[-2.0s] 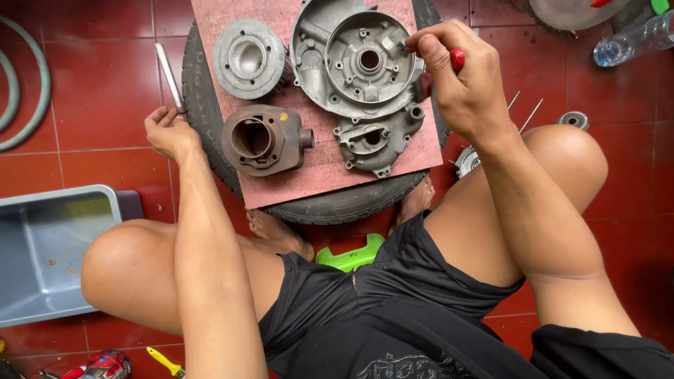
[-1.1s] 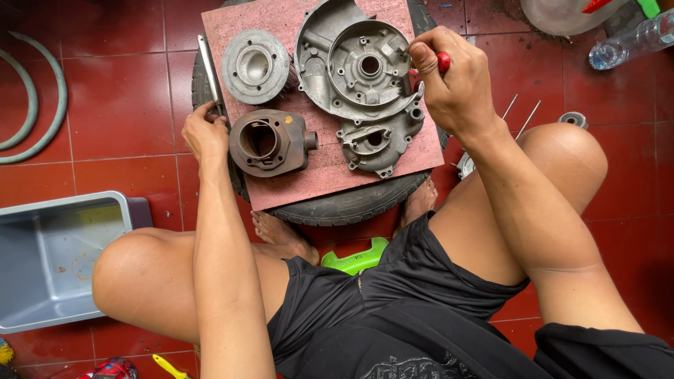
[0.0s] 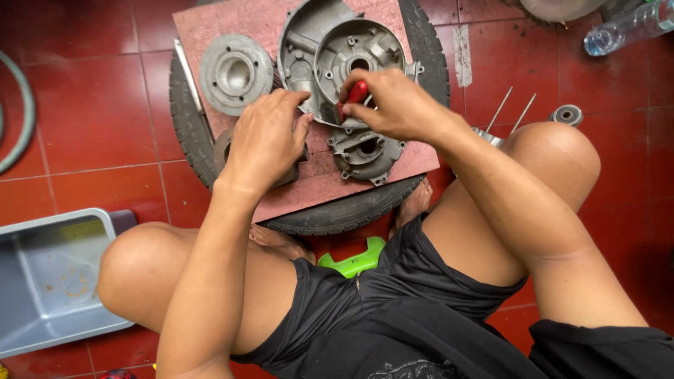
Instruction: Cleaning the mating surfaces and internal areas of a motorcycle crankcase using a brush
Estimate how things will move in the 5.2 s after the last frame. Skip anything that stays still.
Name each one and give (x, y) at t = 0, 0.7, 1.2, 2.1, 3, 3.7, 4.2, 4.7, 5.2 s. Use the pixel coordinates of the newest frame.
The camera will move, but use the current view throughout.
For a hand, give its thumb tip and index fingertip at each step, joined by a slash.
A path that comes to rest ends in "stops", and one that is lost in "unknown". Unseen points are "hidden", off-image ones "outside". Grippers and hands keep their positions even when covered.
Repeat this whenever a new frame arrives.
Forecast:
red-handled brush: (353, 99) (379, 10) (340, 40) (381, 27) (356, 33) (356, 64) (363, 36) (353, 45) (343, 45)
left hand: (305, 118)/(301, 93) (330, 111)/(326, 85) (330, 110)/(326, 93) (332, 127)/(331, 98) (336, 140)/(331, 94) (337, 140)/(329, 102) stops
right hand: (349, 107)/(346, 96) (381, 24)/(370, 5) (345, 48)/(323, 41) (376, 33)/(371, 23) (344, 40)/(341, 32) (356, 74)/(345, 65) (353, 50)/(347, 39) (349, 54)/(334, 45) (346, 50)/(329, 43)

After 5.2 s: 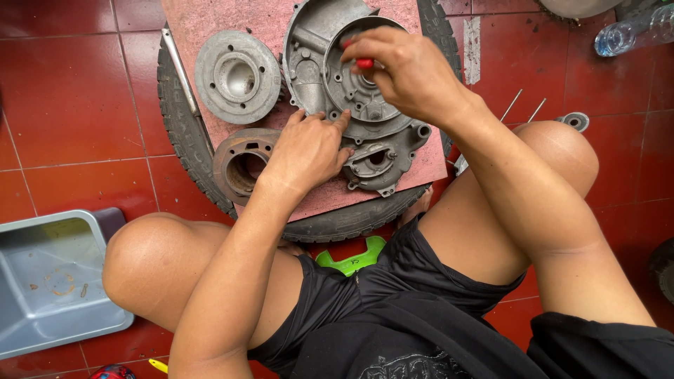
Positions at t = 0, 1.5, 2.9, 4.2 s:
red-handled brush: (361, 62) (423, 44) (411, 32) (411, 80)
right hand: (364, 66)/(347, 59) (416, 47)/(427, 40) (406, 35)/(406, 25) (412, 77)/(409, 75)

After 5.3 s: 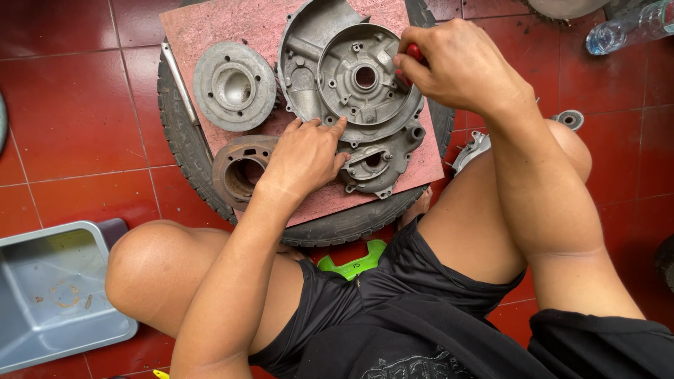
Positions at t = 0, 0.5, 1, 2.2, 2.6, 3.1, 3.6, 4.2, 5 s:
red-handled brush: (410, 58) (413, 51) (416, 56) (393, 73) (376, 133) (405, 123) (414, 132) (401, 188) (411, 214)
left hand: (343, 155)/(336, 116) (343, 155)/(336, 116) (343, 155)/(336, 117) (345, 155)/(339, 118) (342, 170)/(336, 159) (345, 163)/(341, 161) (345, 165)/(342, 164) (345, 166)/(348, 156) (346, 166)/(349, 155)
right hand: (403, 57)/(409, 56) (406, 48)/(418, 45) (413, 43)/(422, 48) (389, 55)/(397, 59) (360, 130)/(371, 125) (389, 116)/(412, 113) (409, 124)/(426, 116) (396, 194)/(398, 187) (407, 220)/(412, 206)

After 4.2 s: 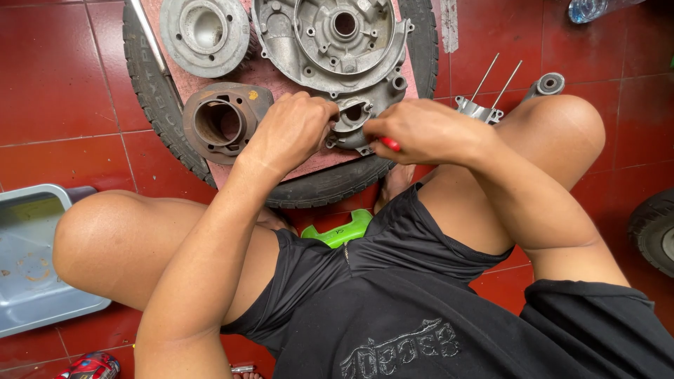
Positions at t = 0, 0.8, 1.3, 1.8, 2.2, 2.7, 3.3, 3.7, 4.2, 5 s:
red-handled brush: (386, 142) (396, 170) (415, 104) (432, 38) (428, 46) (381, 74) (321, 91) (323, 69) (357, 74) (372, 96)
left hand: (327, 123)/(332, 112) (329, 121)/(332, 111) (329, 122)/(332, 112) (325, 114)/(322, 115) (324, 116)/(320, 117) (297, 94)/(295, 68) (291, 95)/(289, 58) (289, 96)/(281, 59) (288, 98)/(280, 55) (283, 98)/(277, 57)
right hand: (380, 148)/(383, 141) (392, 176)/(398, 163) (413, 119)/(411, 109) (431, 39)/(416, 47) (423, 62)/(409, 63) (366, 79)/(368, 87) (313, 103)/(316, 94) (317, 80)/(312, 80) (347, 87)/(343, 95) (369, 109)/(362, 99)

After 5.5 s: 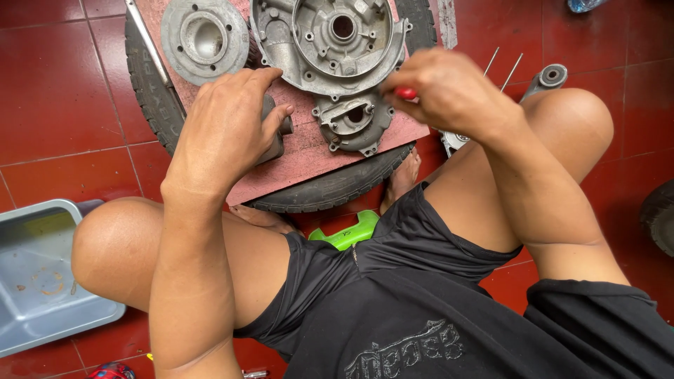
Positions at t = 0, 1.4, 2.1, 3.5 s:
red-handled brush: (402, 94) (383, 158) (343, 193) (411, 31)
left hand: (280, 111)/(273, 70) (280, 120)/(273, 77) (280, 119)/(273, 77) (305, 122)/(296, 84)
right hand: (394, 99)/(387, 87) (390, 171)/(389, 158) (353, 216)/(347, 202) (392, 57)/(389, 47)

